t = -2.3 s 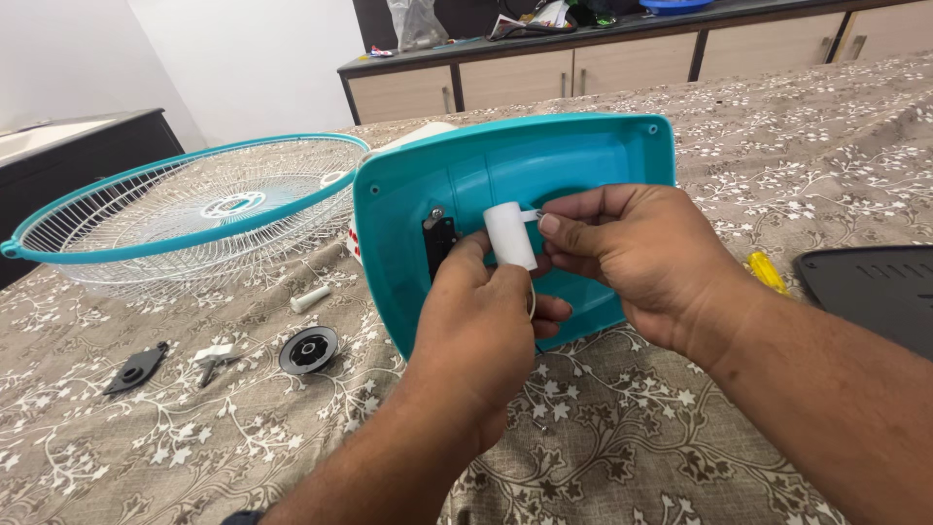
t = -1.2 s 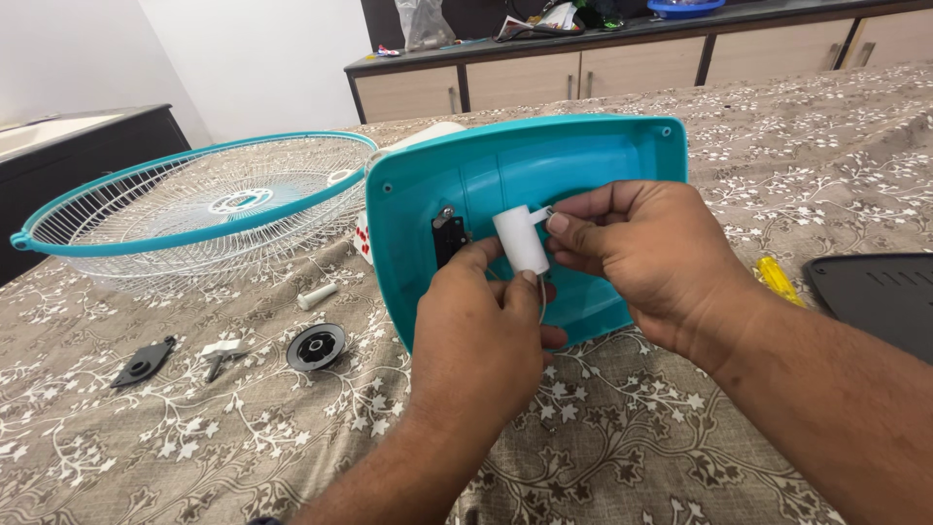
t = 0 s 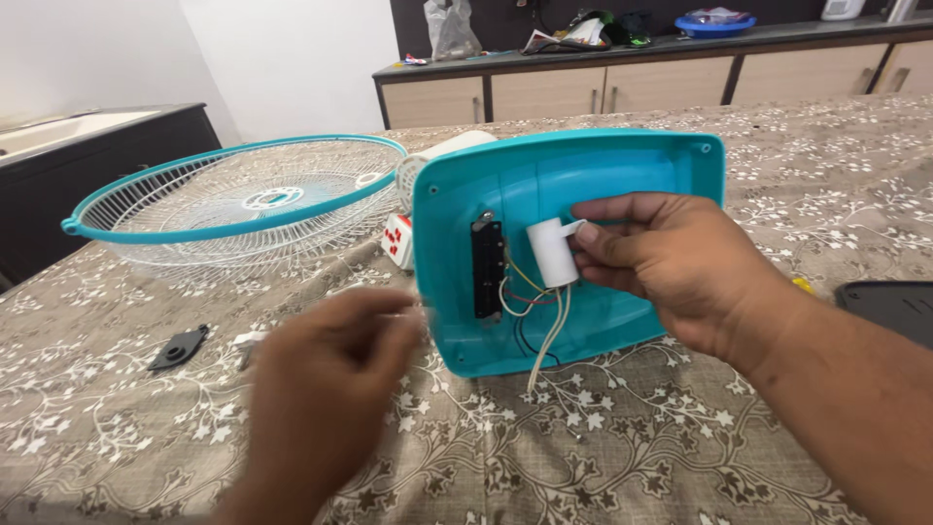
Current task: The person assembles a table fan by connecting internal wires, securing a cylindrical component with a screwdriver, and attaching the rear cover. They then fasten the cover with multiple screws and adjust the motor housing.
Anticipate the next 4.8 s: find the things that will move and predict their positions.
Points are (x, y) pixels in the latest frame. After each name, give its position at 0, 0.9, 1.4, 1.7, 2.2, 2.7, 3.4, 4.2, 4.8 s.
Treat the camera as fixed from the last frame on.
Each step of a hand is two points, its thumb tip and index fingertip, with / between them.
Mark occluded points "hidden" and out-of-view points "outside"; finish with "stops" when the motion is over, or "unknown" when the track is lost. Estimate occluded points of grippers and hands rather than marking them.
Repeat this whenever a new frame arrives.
white cylindrical capacitor with leads: (553, 252) (551, 256) (558, 263) (566, 263) stops
yellow-handled screwdriver: (802, 286) hidden hidden hidden hidden (820, 302) (824, 245) (690, 238) (706, 240)
left hand: (411, 325)/(405, 311) (292, 300)/(277, 274) (568, 225)/(534, 120) (563, 220)/(537, 125) (573, 230)/(540, 120) (576, 233)/(540, 119) (569, 233)/(537, 115) stops
right hand: (583, 233)/(574, 220) (582, 236)/(573, 229) (585, 221)/(580, 222) (589, 216)/(580, 224) (610, 221)/(593, 223) (794, 340)/(841, 323) (794, 272)/(807, 300) (644, 255)/(644, 235) (640, 261)/(634, 217)

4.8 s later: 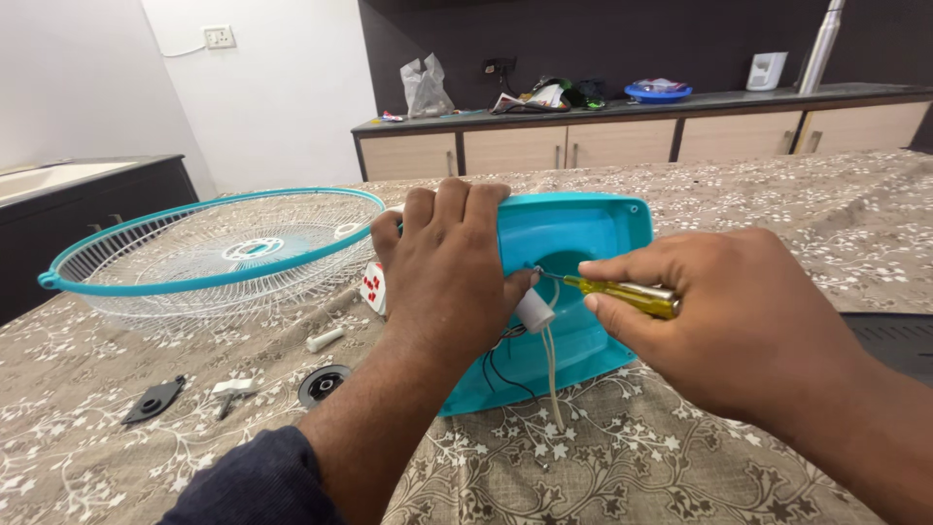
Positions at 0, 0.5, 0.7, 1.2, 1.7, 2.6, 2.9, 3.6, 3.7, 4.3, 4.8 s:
yellow-handled screwdriver: (618, 292) (627, 292) (595, 292) (569, 293) (621, 284) (617, 282) (591, 280) (585, 275) (568, 274) (572, 286) (574, 296)
right hand: (589, 305)/(584, 268) (618, 300)/(641, 305) (607, 282)/(603, 323) (592, 299)/(618, 330) (605, 293)/(615, 281) (596, 300)/(596, 265) (600, 288)/(617, 290) (576, 287)/(616, 287) (584, 283)/(633, 296) (570, 300)/(596, 309) (567, 308)/(577, 313)

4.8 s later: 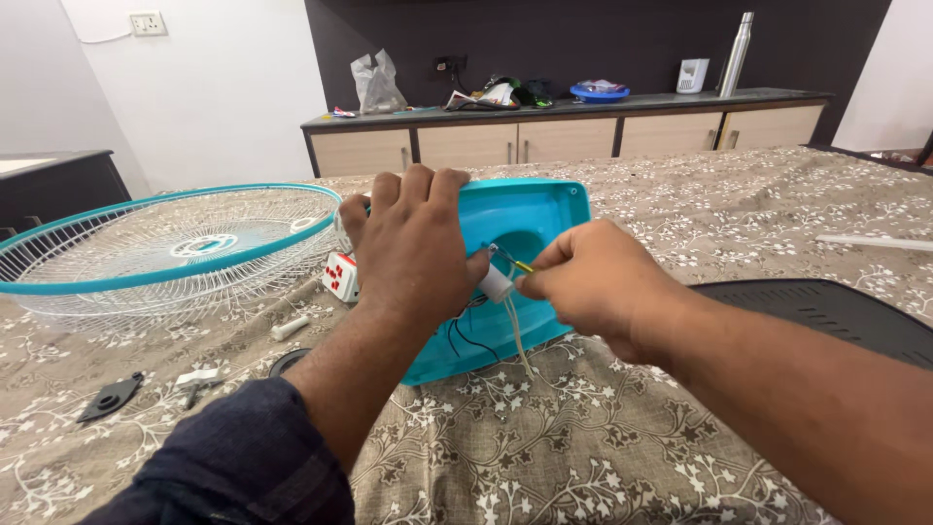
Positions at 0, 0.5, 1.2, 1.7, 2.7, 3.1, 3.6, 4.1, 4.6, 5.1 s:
white cylindrical capacitor with leads: (494, 283) (514, 271) (507, 271) (511, 271) (508, 272) stops
yellow-handled screwdriver: (525, 268) (538, 248) (529, 266) (532, 269) (551, 289) (549, 293) (547, 297) (568, 281) (587, 267) (632, 340)
left hand: (482, 263)/(456, 178) (500, 273)/(459, 178) (494, 272)/(458, 178) (496, 266)/(459, 183) (493, 268)/(460, 186) (492, 269)/(456, 186) (494, 269)/(458, 183) (489, 269)/(456, 189) (486, 267)/(459, 179) (358, 353)/(331, 324)
right hand: (519, 280)/(528, 284) (538, 248)/(534, 271) (529, 274)/(548, 281) (531, 253)/(527, 288) (523, 270)/(531, 284) (528, 270)/(566, 283) (534, 262)/(535, 289) (520, 265)/(514, 306) (588, 265)/(582, 294) (621, 356)/(630, 328)

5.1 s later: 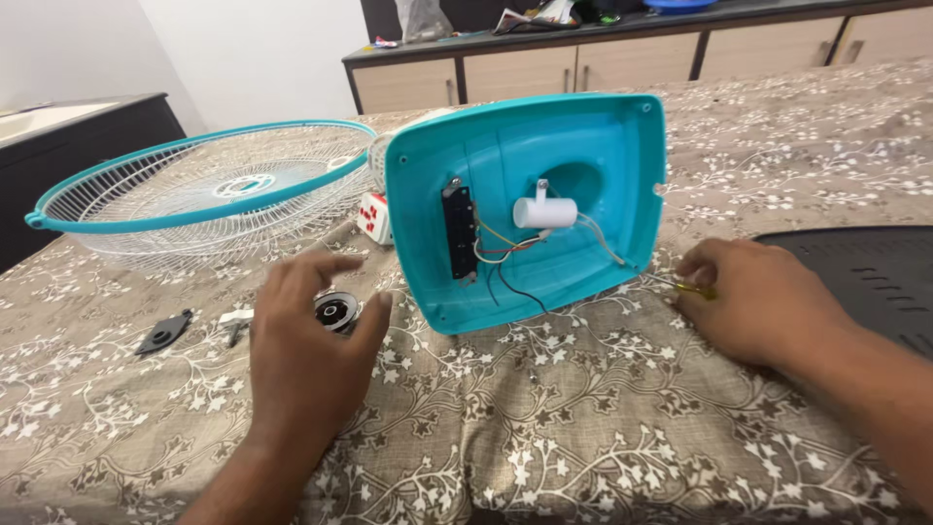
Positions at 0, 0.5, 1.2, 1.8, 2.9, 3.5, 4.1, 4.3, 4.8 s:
yellow-handled screwdriver: (695, 289) (710, 294) (732, 302) stops
thin black wire: (513, 289) (513, 289) (502, 283) (498, 272) (495, 275) (488, 274) (498, 280) (502, 281) (509, 275)
left hand: (384, 299)/(355, 268) (394, 324)/(375, 317) (517, 314)/(512, 322) (524, 296)/(535, 303) (535, 315)/(530, 297) (513, 298)/(523, 296) (531, 299)/(535, 321) (537, 301)/(538, 322) (543, 300)/(545, 322)
right hand: (680, 306)/(692, 275) (610, 273)/(635, 235) (574, 285)/(560, 285) (567, 296)/(557, 295) (561, 289)/(553, 284) (558, 291)/(543, 302) (556, 304)/(554, 313) (565, 313)/(552, 319) (558, 310)/(555, 319)

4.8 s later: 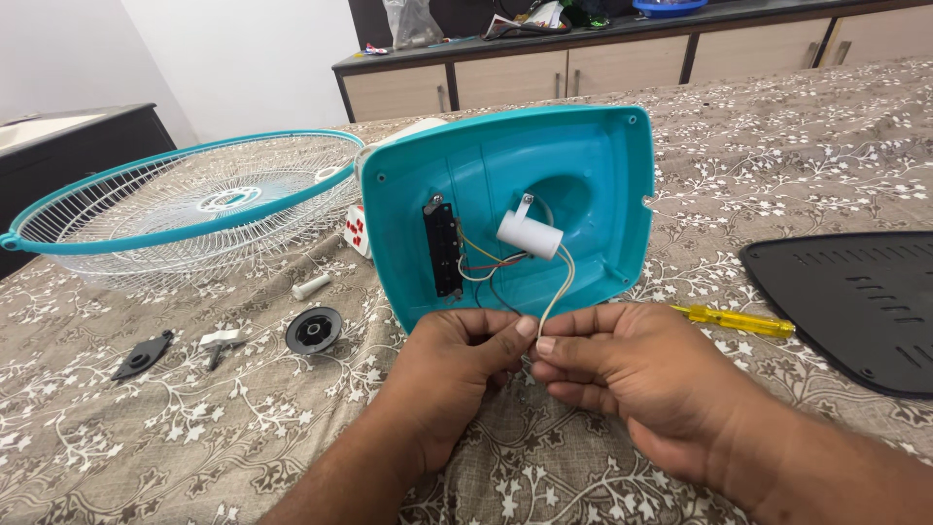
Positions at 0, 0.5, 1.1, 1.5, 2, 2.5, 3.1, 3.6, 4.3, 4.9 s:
white cylindrical capacitor with leads: (531, 235) (532, 235) (538, 233) (535, 235) (533, 234) (534, 234) (530, 232) (542, 202) (530, 235) (528, 234)
left hand: (533, 323)/(535, 346) (537, 319)/(547, 344) (535, 311)/(545, 336) (534, 311)/(542, 330) (532, 311)/(534, 326) (535, 314)/(538, 329) (533, 320)/(547, 325) (423, 324)/(419, 328) (529, 321)/(534, 322) (530, 325)/(540, 337)
right hand: (549, 333)/(547, 342) (557, 340)/(551, 347) (546, 353)/(557, 336) (542, 330)/(547, 359) (553, 322)/(546, 345) (556, 347)/(566, 358) (549, 301)/(558, 326) (569, 224)/(557, 239) (569, 312)/(555, 311) (564, 316)/(550, 324)

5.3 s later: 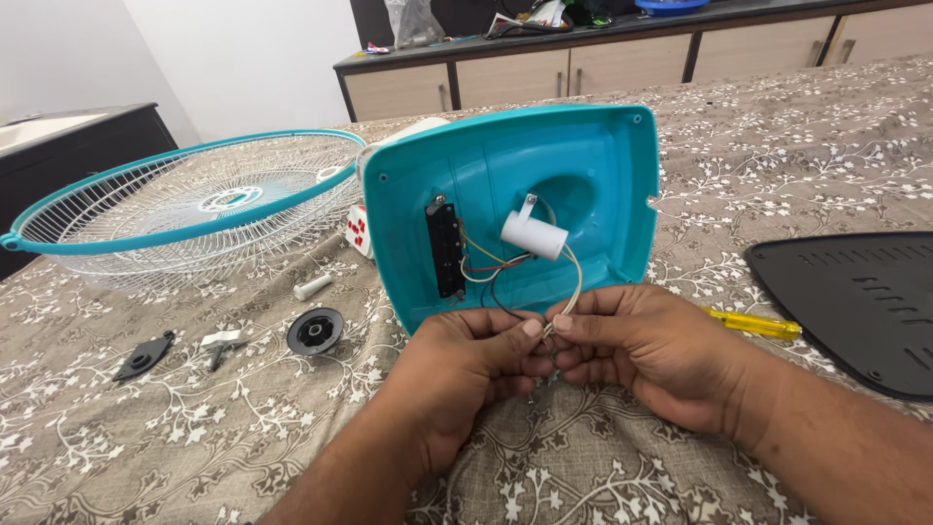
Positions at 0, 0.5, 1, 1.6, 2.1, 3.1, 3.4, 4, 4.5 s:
thin black wire: (497, 302) (503, 298) (494, 298) (497, 295) (508, 289) stops
left hand: (531, 324)/(540, 334) (536, 329)/(541, 336) (530, 322)/(534, 331) (533, 315)/(537, 326) (547, 301)/(560, 314) (561, 312)/(567, 322) (558, 313)/(566, 321) (558, 310)/(565, 322) (567, 309)/(574, 327)
right hand: (568, 316)/(553, 327) (566, 321)/(553, 331) (568, 361)/(583, 339) (556, 354)/(568, 340) (572, 325)/(581, 313) (584, 322)/(581, 337) (586, 349)/(586, 323) (591, 341)/(594, 324) (585, 313)/(589, 342)

